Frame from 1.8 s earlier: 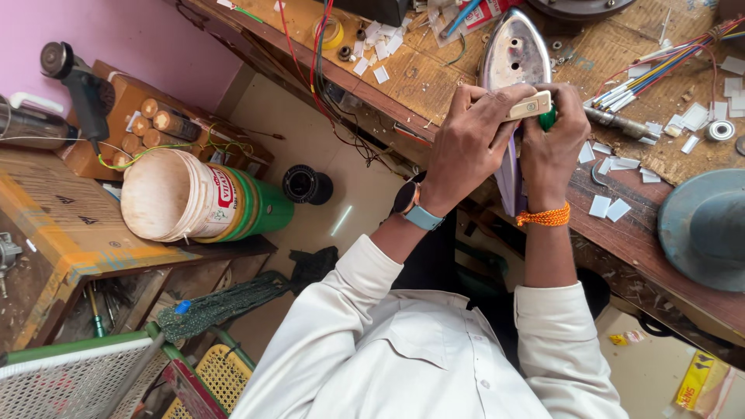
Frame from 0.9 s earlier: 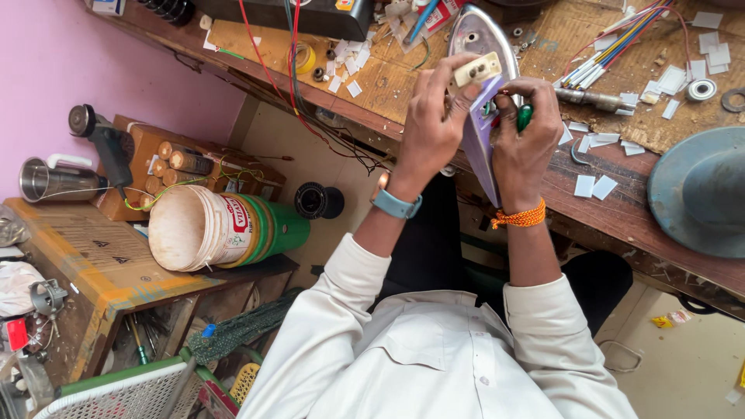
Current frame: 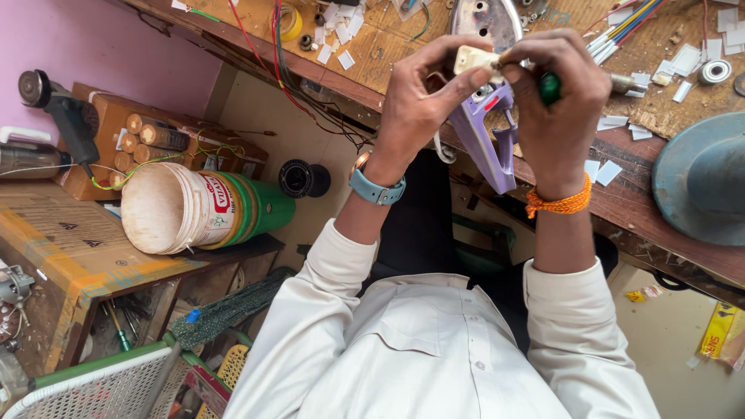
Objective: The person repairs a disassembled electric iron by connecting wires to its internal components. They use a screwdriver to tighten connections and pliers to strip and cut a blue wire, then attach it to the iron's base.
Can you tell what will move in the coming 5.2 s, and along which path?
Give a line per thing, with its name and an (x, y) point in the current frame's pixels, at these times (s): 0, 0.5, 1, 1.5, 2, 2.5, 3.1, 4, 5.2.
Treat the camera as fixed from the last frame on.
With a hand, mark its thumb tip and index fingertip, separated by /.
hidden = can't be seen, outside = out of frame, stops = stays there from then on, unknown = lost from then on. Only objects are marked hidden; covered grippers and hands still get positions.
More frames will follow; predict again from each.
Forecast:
purple plastic iron handle: (487, 137) (475, 127) (517, 105) (527, 130) (511, 128) (503, 133) (498, 120) stops
cream terminal block: (476, 62) (448, 56) (504, 29) (515, 10) (494, 23) (468, 6) (509, 19) (520, 32) (511, 34)
green-handled screwdriver: (549, 86) (511, 99) (566, 88) (579, 90) (569, 83) (563, 96) (558, 77) (552, 93) (545, 94)
left hand: (487, 75)/(490, 52) (457, 66)/(458, 52) (504, 39)/(515, 16) (520, 24)/outside (482, 17)/(481, 5) (470, 20)/(465, 12) (501, 11)/(499, 10) (510, 20)/(519, 4) (505, 19)/(505, 10)
right hand: (504, 60)/(515, 50) (486, 84)/(495, 76) (542, 59)/(545, 57) (551, 69)/(551, 68) (538, 54)/(566, 63) (516, 79)/(555, 61) (514, 55)/(535, 46) (531, 66)/(535, 54) (521, 75)/(522, 63)

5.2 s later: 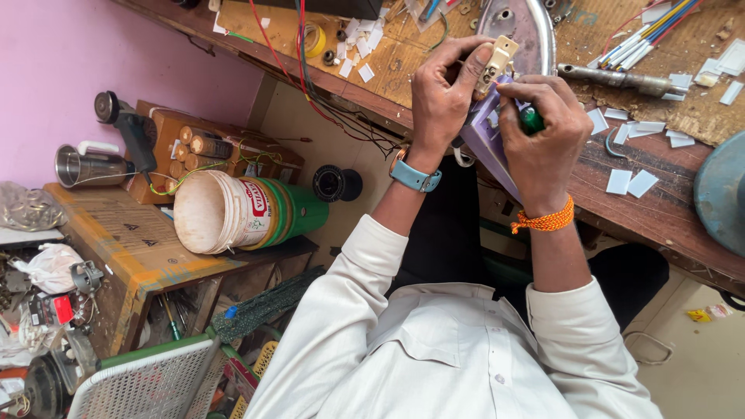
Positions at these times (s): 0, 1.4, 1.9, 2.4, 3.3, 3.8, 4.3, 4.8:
purple plastic iron handle: (489, 140) (481, 141) (485, 145) (499, 149) (494, 168) (486, 174) stops
cream terminal block: (497, 62) (496, 57) (502, 64) (495, 60) (489, 80) (484, 87) (483, 88) (488, 92)
green-handled screwdriver: (530, 119) (525, 115) (529, 112) (557, 99) (537, 99) (523, 102) stops
left hand: (488, 50)/(491, 40) (479, 84)/(480, 62) (493, 92)/(485, 70) (492, 80)/(473, 53) (490, 90)/(495, 71) (483, 98)/(490, 79) (485, 96)/(491, 76) (487, 97)/(490, 85)
right hand: (507, 101)/(505, 91) (499, 91)/(554, 32) (498, 86)/(570, 25) (534, 98)/(581, 39) (527, 114)/(605, 63) (527, 113)/(560, 64) (515, 110)/(535, 78) (512, 112)/(535, 77)

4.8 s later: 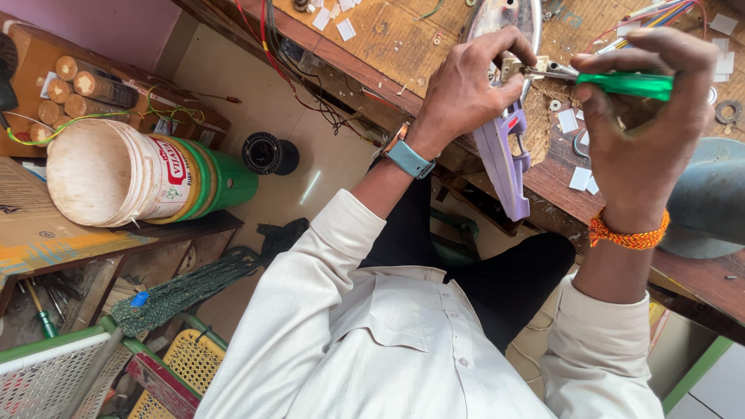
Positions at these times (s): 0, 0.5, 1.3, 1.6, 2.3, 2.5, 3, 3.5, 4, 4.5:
purple plastic iron handle: (504, 158) (505, 157) (506, 154) (505, 151) (500, 147) (499, 148) (506, 132) (507, 138) (478, 100) (452, 90)
cream terminal block: (521, 69) (523, 69) (510, 65) (515, 62) (513, 62) (510, 64) (500, 59) (500, 62) (486, 29) (454, 29)
green-handled screwdriver: (611, 83) (595, 84) (618, 60) (631, 63) (624, 80) (631, 82) (657, 62) outside stops
left hand: (518, 74)/(526, 61) (518, 77)/(521, 65) (518, 67)/(519, 55) (528, 65)/(532, 50) (531, 66)/(539, 53) (529, 68)/(538, 55) (530, 61)/(539, 46) (510, 71)/(516, 35) (486, 63)/(487, 22) (433, 47)/(418, 13)
right hand: (583, 90)/(636, 53) (571, 85)/(619, 47) (581, 49)/(651, 18) (592, 52)/(675, 8) (597, 81)/(668, 49) (600, 84)/(683, 51) (628, 45)/(697, 31) (655, 82)/(662, 59) (494, 131)/(527, 106) (469, 129)/(489, 94)

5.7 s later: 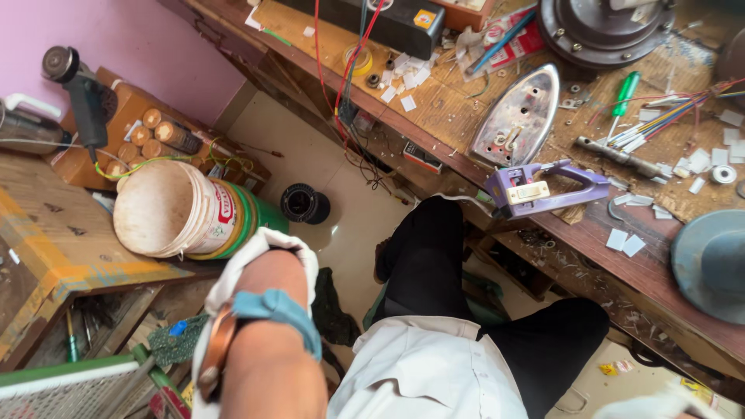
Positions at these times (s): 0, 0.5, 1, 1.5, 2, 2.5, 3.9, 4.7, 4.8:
long blue wire: hidden hidden hidden hidden hidden hidden (679, 128) outside outside
left hand: (325, 356)/(341, 364) outside (222, 391)/(276, 357) unknown

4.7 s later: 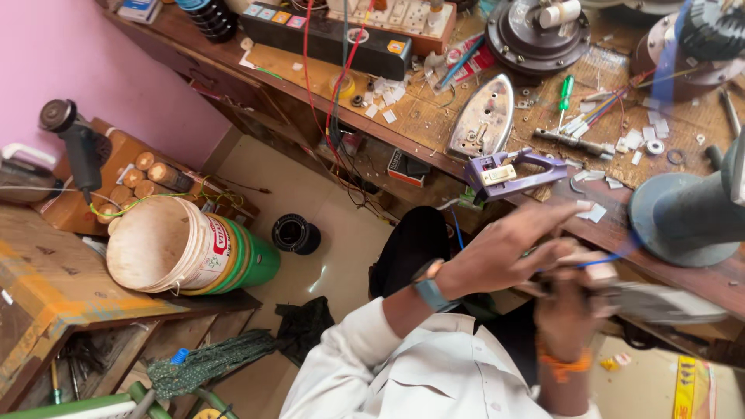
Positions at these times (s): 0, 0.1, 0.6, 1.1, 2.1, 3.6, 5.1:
pink-handled pliers: (588, 270) (617, 268) (628, 231) (642, 220) (522, 266) hidden hidden
long blue wire: (605, 258) (646, 256) (598, 233) (619, 225) (546, 162) hidden (633, 180)
short blue wire piece: hidden hidden hidden hidden hidden (449, 268) (647, 405)
left hand: (564, 249)/(575, 210) (535, 277)/(551, 244) (518, 275)/(521, 272) (510, 275)/(515, 237) (464, 224)/(481, 236) (462, 237)/(470, 241) (441, 256)/(455, 270)
right hand: (554, 263)/(554, 259) (604, 261)/(603, 262) (665, 211)/(659, 211) (688, 191)/(678, 193) (501, 287)/(493, 274) (621, 328)/(637, 318) outside

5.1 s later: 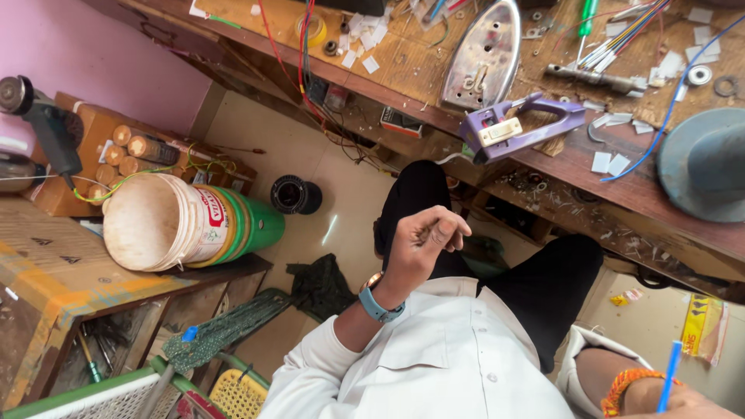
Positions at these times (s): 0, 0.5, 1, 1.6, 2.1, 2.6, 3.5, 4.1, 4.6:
short blue wire piece: (670, 375) (641, 291) (568, 225) (589, 238) outside outside outside outside (740, 361)
left hand: (450, 222)/(466, 234) (407, 276)/(442, 282) (562, 231)/(564, 209) (542, 225)/(539, 220) (419, 238)/(421, 228) (377, 263)/(416, 250) (320, 309)/(393, 281) (374, 327)/(444, 309) (411, 288)/(449, 285)
right hand: outside (641, 312)/(653, 307) (569, 217)/(584, 225) (594, 243)/(617, 252) outside outside outside outside (720, 356)/(728, 360)

